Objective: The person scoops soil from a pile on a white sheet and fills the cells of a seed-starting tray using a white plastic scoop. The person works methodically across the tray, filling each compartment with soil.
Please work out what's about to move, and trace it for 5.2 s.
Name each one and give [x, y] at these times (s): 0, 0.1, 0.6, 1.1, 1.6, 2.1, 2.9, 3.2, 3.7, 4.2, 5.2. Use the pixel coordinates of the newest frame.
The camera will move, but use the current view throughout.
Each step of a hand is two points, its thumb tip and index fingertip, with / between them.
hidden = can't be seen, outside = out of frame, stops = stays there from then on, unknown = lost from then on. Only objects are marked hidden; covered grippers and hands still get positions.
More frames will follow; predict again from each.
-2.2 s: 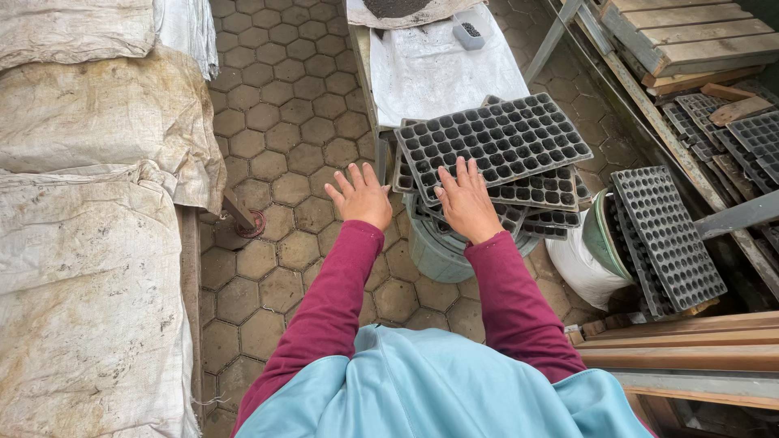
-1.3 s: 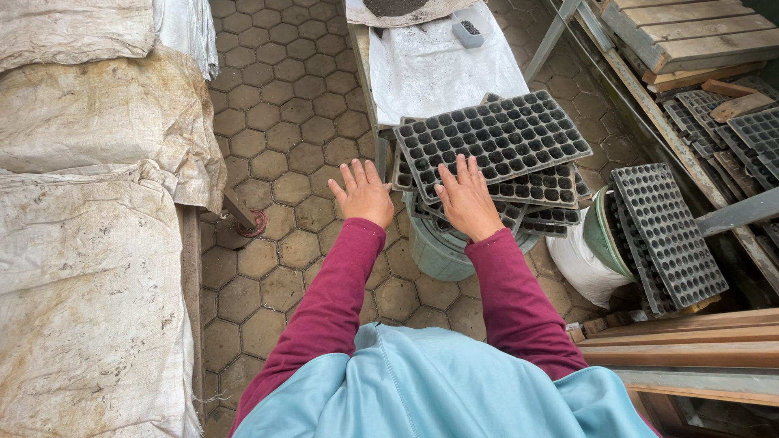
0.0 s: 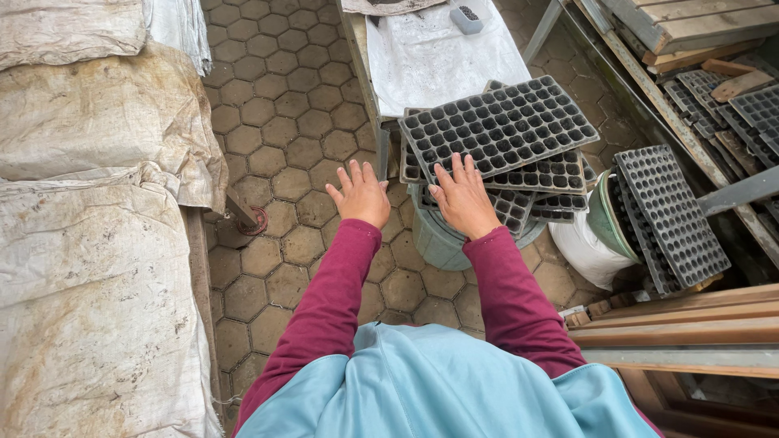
black plastic seed tray: [499, 129] [499, 129] [499, 129] [499, 129] [499, 129] [249, 154] [283, 116] [302, 126] [282, 135] [299, 112] [325, 157]
left hand: [383, 183]/[363, 164] [382, 180]/[364, 161] [332, 181]/[308, 160] [269, 194]/[243, 191] [233, 209]/[202, 212] [226, 231]/[195, 241] [226, 181]/[194, 180] [226, 173]/[201, 171] [195, 181]/[167, 183] [194, 136]/[166, 130] [210, 125]/[188, 103]
right hand: [433, 188]/[438, 165] [433, 186]/[437, 164] [383, 175]/[387, 155] [317, 141]/[314, 127] [290, 109]/[282, 98] [298, 95]/[286, 86] [360, 71]/[352, 65] [391, 89]/[387, 83] [378, 97]/[374, 92] [410, 98]/[407, 90] [447, 206]/[449, 195]

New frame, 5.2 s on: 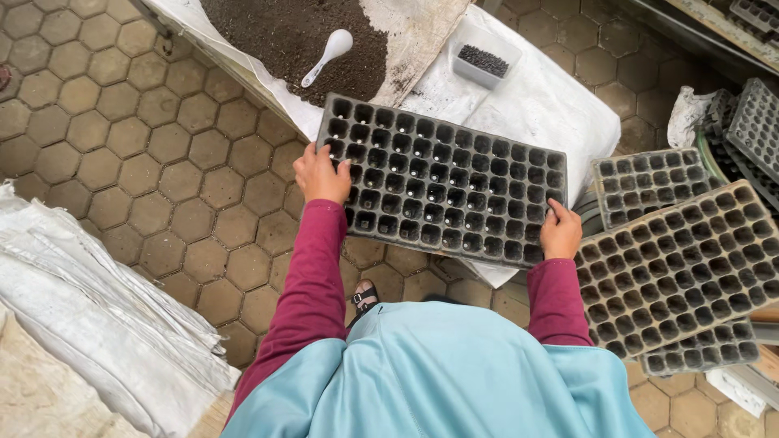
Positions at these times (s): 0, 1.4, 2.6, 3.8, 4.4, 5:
black plastic seed tray: [441, 181] [478, 166] [484, 152] [494, 148] stops
white plastic scoop: [331, 52] [331, 52] [331, 52] outside outside outside
left hand: [345, 165]/[326, 148] [425, 118]/[424, 100] [435, 107]/[434, 83] [345, 60]/[346, 45] [373, 63]/[377, 45] [374, 63]/[378, 46]
right hand: [551, 212]/[552, 200] [538, 199]/[541, 193] [522, 158]/[526, 155] [362, 73]/[366, 76] [412, 72]/[419, 65] [404, 69]/[409, 62]

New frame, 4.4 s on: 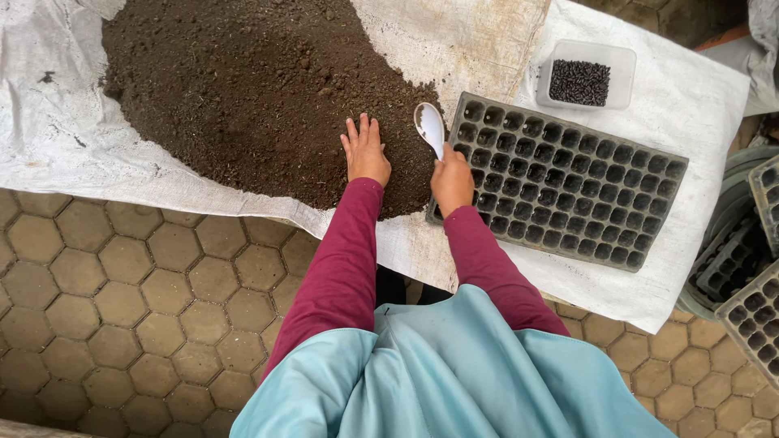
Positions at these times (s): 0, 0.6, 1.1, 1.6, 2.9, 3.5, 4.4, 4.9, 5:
white plastic scoop: [432, 131] [418, 135] [480, 122] [499, 120] [429, 111] [423, 128] [529, 119] [513, 112] [514, 111]
left hand: [377, 148]/[375, 118] [379, 149]/[377, 120] [397, 148]/[398, 117] [456, 127]/[461, 97] [394, 126]/[388, 99] [386, 128]/[380, 101] [484, 121]/[491, 94] [462, 125]/[466, 98] [457, 127]/[458, 101]
right hand: [440, 160]/[446, 144] [428, 165]/[432, 148] [489, 153]/[492, 134] [517, 148]/[520, 132] [454, 142]/[454, 123] [441, 158]/[440, 141] [548, 148]/[554, 132] [538, 151]/[540, 126] [538, 147]/[542, 125]

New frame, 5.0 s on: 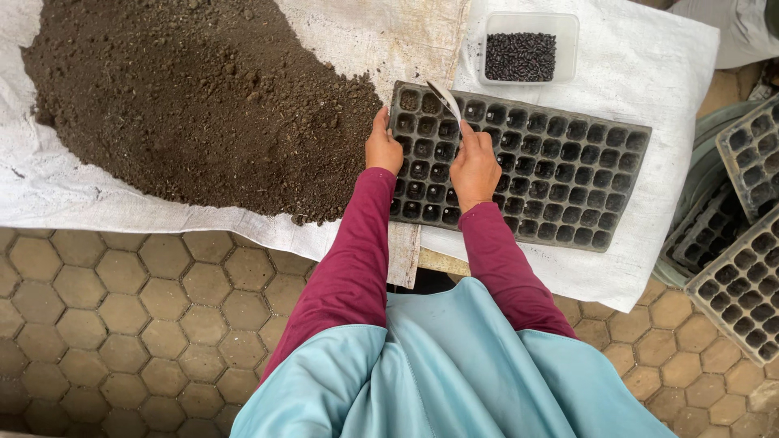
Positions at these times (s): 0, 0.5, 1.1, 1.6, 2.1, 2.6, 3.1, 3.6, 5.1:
white plastic scoop: [448, 103] [331, 131] [410, 112] [419, 104] [352, 123] [393, 121] [432, 102] [436, 102] [458, 117]
left hand: [387, 131]/[384, 103] [302, 154]/[288, 129] [327, 141]/[316, 113] [343, 139]/[334, 111] [314, 144]/[302, 120] [327, 143]/[316, 118] [381, 122]/[376, 93] [411, 141]/[414, 96] [409, 121]/[410, 94]
right hand: [464, 145]/[463, 122] [353, 158]/[349, 143] [428, 139]/[426, 123] [438, 141]/[434, 119] [376, 149]/[373, 133] [414, 149]/[412, 136] [453, 137]/[448, 118] [454, 139]/[453, 119] [476, 147]/[477, 132]

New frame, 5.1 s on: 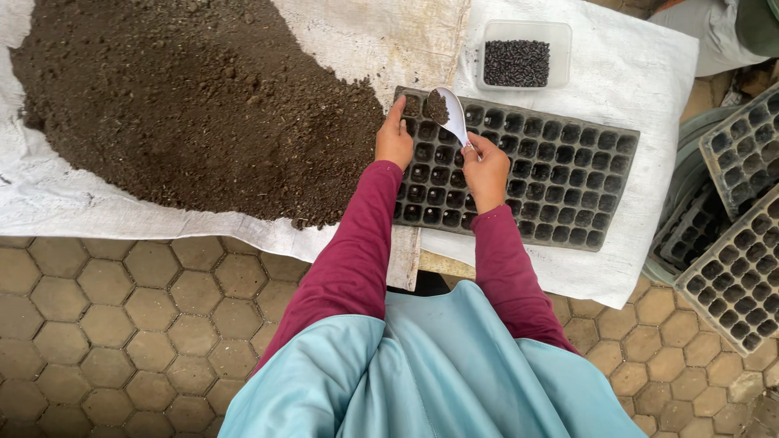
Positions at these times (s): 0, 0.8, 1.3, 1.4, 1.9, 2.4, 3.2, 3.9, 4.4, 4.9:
white plastic scoop: [450, 117] [457, 105] [421, 109] [383, 121] [343, 156] [370, 146] [424, 127] [408, 125] [344, 149] [394, 134]
left hand: [402, 121]/[402, 95] [421, 117]/[427, 79] [365, 131]/[354, 93] [339, 137]/[327, 108] [307, 160]/[295, 133] [330, 144]/[324, 118] [397, 131]/[391, 103] [368, 139]/[364, 112] [300, 150]/[287, 126] [329, 146]/[319, 120]
right hand: [468, 145]/[469, 132] [476, 146]/[472, 124] [441, 147]/[439, 132] [408, 154]/[405, 139] [363, 176]/[358, 165] [393, 172]/[389, 160] [446, 161]/[442, 144] [429, 165]/[426, 144] [366, 173]/[362, 160] [416, 161]/[413, 148]

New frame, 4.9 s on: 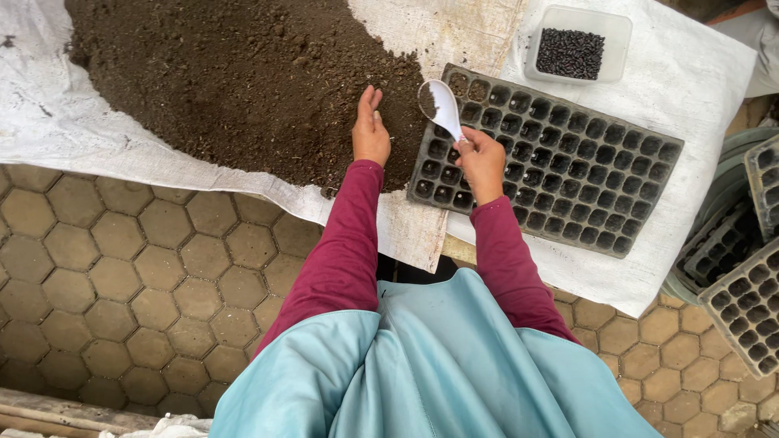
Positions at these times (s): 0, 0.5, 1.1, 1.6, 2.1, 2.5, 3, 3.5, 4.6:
white plastic scoop: [444, 109] [474, 109] [480, 101] [396, 116] [444, 114] [470, 108] [473, 100] [467, 107] [413, 132]
left hand: [375, 113]/[369, 85] [429, 114]/[429, 85] [435, 133]/[446, 96] [338, 127]/[316, 94] [367, 123]/[355, 88] [416, 118]/[413, 84] [436, 128]/[436, 85] [398, 113]/[384, 74] [374, 120]/[373, 98]
right hand: [463, 140]/[460, 127] [492, 146]/[488, 129] [493, 143]/[494, 124] [415, 147]/[412, 132] [462, 146]/[461, 133] [488, 145]/[486, 129] [488, 143]/[487, 124] [483, 150]/[483, 132] [433, 161]/[431, 149]

